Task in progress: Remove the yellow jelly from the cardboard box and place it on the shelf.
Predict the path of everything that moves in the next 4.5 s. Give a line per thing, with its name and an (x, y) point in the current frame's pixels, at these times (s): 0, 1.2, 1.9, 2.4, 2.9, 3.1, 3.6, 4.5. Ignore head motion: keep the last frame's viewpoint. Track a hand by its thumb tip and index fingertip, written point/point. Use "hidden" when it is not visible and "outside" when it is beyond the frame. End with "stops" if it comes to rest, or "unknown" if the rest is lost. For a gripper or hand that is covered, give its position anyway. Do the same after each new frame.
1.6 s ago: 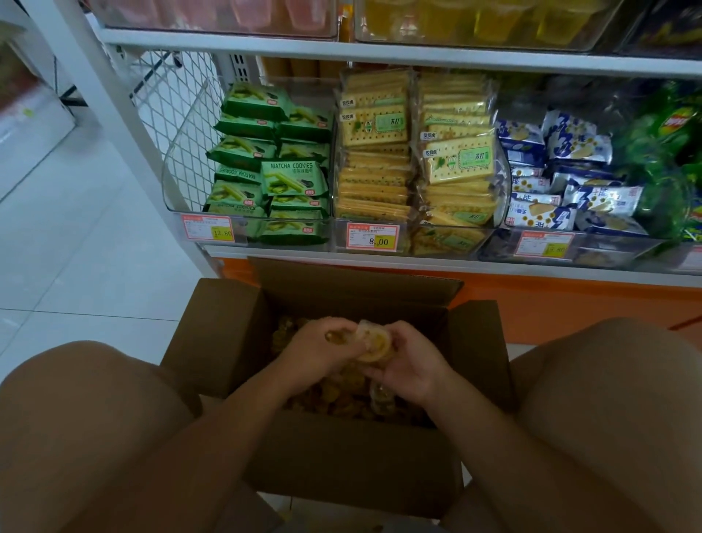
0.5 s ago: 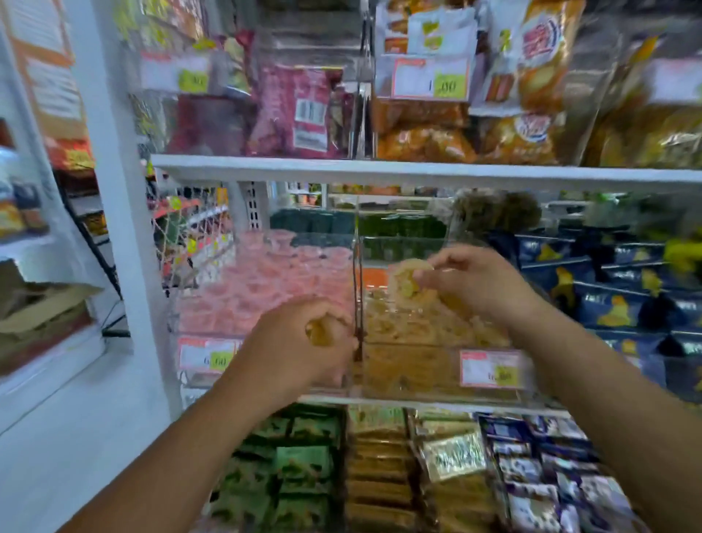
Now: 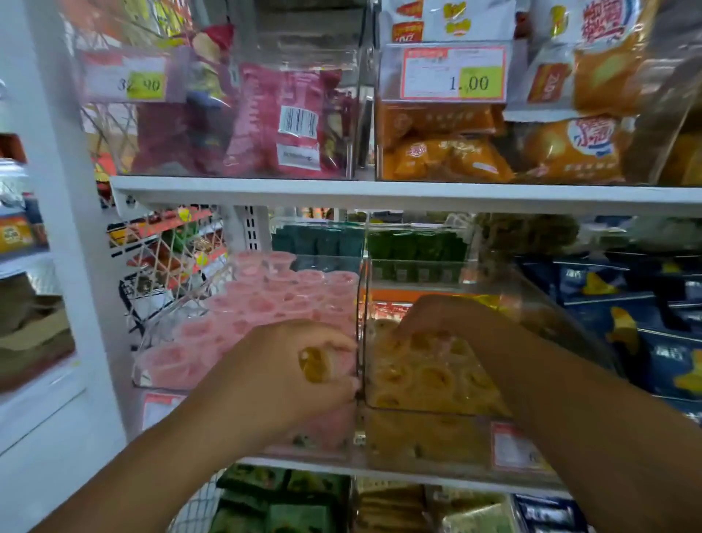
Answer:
yellow jelly cup: (316, 364) (324, 325) (345, 317) (438, 315) (471, 323) (467, 337) hidden hidden
left hand: (366, 381)/(365, 353) (366, 346)/(363, 314) (393, 347)/(384, 320) (477, 334)/(465, 261) (436, 295)/(421, 278) (440, 302)/(422, 289) (432, 290)/(425, 299) (486, 381)/(480, 355)
right hand: (390, 340)/(404, 338) (407, 337)/(406, 330) (411, 311)/(419, 322) (457, 301)/(422, 296) (464, 312)/(457, 316) (455, 342)/(461, 338) (462, 325)/(461, 325) (503, 340)/(495, 330)

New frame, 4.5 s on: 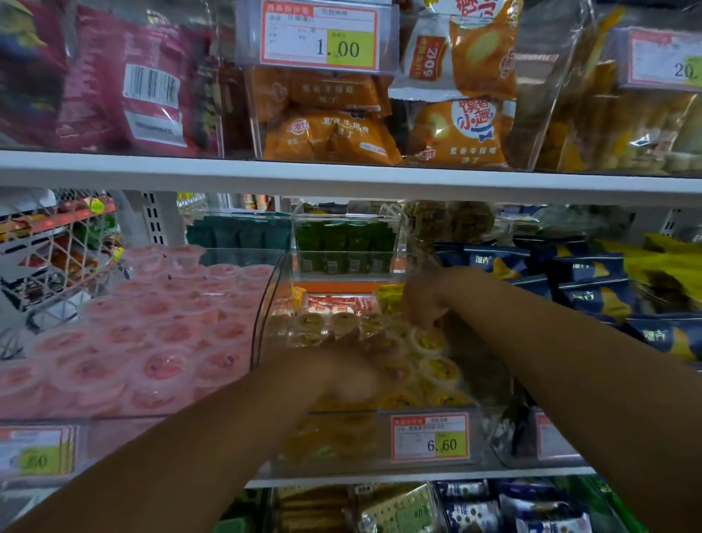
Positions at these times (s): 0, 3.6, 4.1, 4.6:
left hand: (399, 372)/(398, 346) outside outside outside
right hand: (421, 328)/(415, 319) outside outside outside

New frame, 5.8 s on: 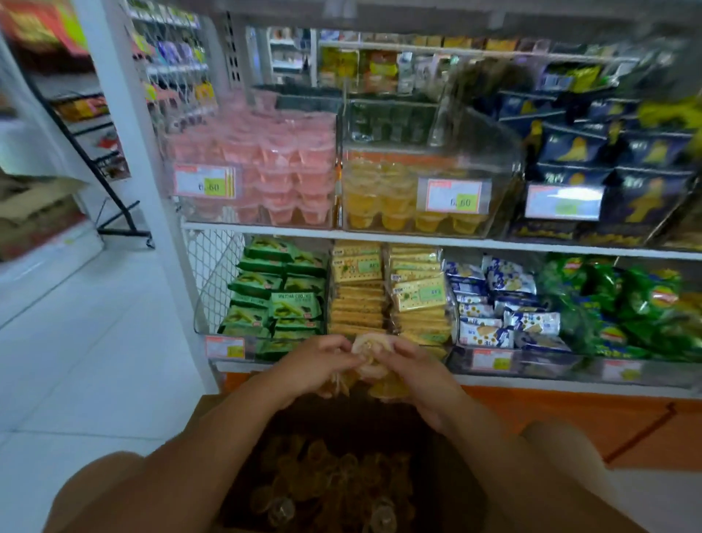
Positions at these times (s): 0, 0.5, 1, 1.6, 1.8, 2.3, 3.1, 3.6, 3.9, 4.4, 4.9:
yellow jelly cup: (373, 352) (402, 113) (374, 148) hidden hidden hidden hidden hidden hidden hidden hidden
yellow jelly cup: (338, 381) (337, 127) (318, 90) (334, 101) (332, 100) (334, 88) (323, 77) (358, 72) (390, 104) (401, 146) (392, 160)
left hand: (368, 351)/(363, 355) (365, 138)/(358, 122) (338, 110)/(342, 92) (353, 117)/(355, 98) (352, 118)/(354, 99) (355, 104)/(356, 88) (343, 89)/(345, 72) (380, 81)/(377, 57) (396, 85)/(394, 53) (358, 114)/(358, 85) (355, 115)/(358, 89)
right hand: (373, 346)/(365, 340) (401, 107)/(410, 119) (374, 140)/(381, 145) (357, 153)/(356, 153) (359, 149)/(360, 149) (383, 136)/(394, 147) (361, 158)/(357, 151) (381, 81)/(362, 96) (390, 93)/(376, 93) (393, 139)/(393, 140) (395, 152)/(397, 156)

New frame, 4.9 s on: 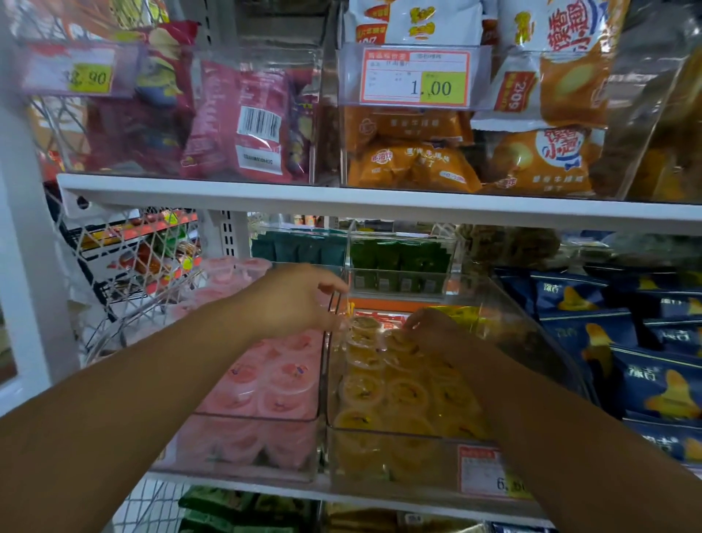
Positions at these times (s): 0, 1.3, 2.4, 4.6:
yellow jelly cup: hidden (390, 301) (397, 332) hidden
left hand: (349, 322)/(355, 284) (402, 320)/(410, 264) (376, 314)/(366, 276) outside
right hand: (404, 332)/(407, 332) (398, 293)/(390, 310) (401, 332)/(397, 326) outside

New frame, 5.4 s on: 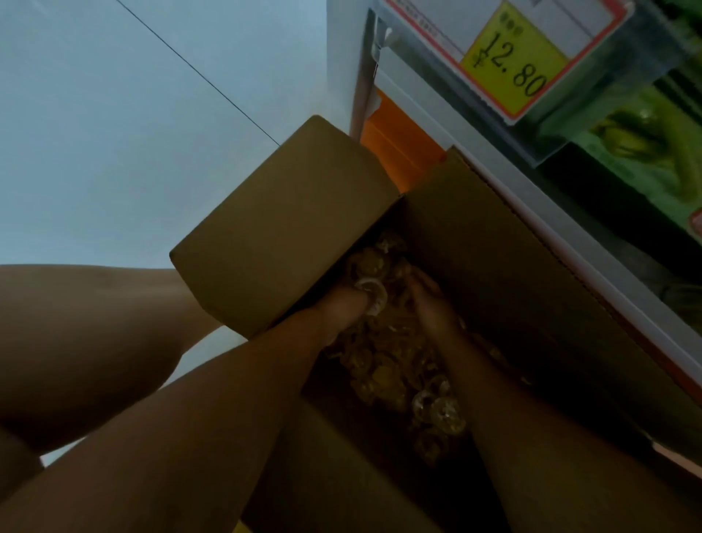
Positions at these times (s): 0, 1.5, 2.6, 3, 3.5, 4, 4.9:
left hand: (371, 298)/(364, 270) (581, 482)/(550, 433) unknown
right hand: (404, 269)/(404, 266) outside/(547, 456) unknown

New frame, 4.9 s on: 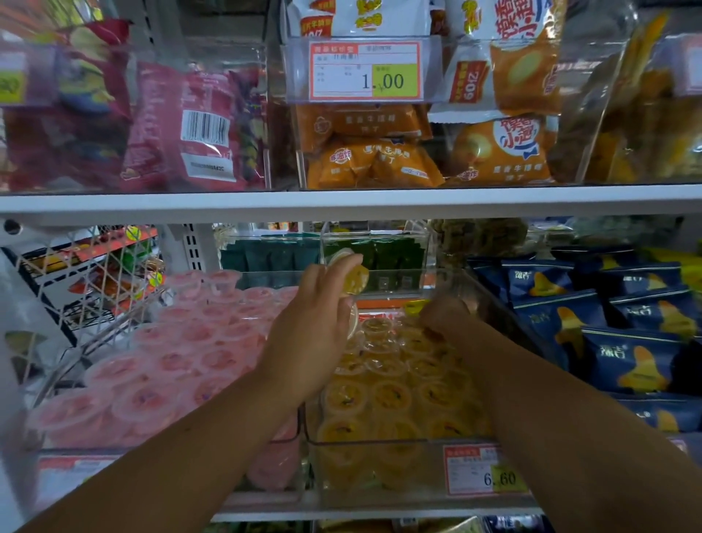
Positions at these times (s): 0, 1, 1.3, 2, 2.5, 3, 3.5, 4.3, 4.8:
yellow jelly cup: (352, 276) (416, 280) (448, 318) hidden hidden hidden hidden hidden hidden
yellow jelly cup: (348, 318) (354, 325) (352, 324) (350, 314) (367, 308) hidden hidden hidden hidden
left hand: (349, 296)/(355, 249) (360, 306)/(363, 249) (362, 308)/(369, 283) (366, 312)/(372, 298) (351, 287)/(355, 261) (356, 299)/(351, 253) (355, 303)/(351, 259) outside outside
right hand: (428, 316)/(429, 314) (412, 268)/(407, 274) (452, 314)/(446, 309) (436, 315)/(429, 314) (378, 298)/(372, 295) (442, 295)/(438, 289) (438, 311)/(434, 306) outside outside

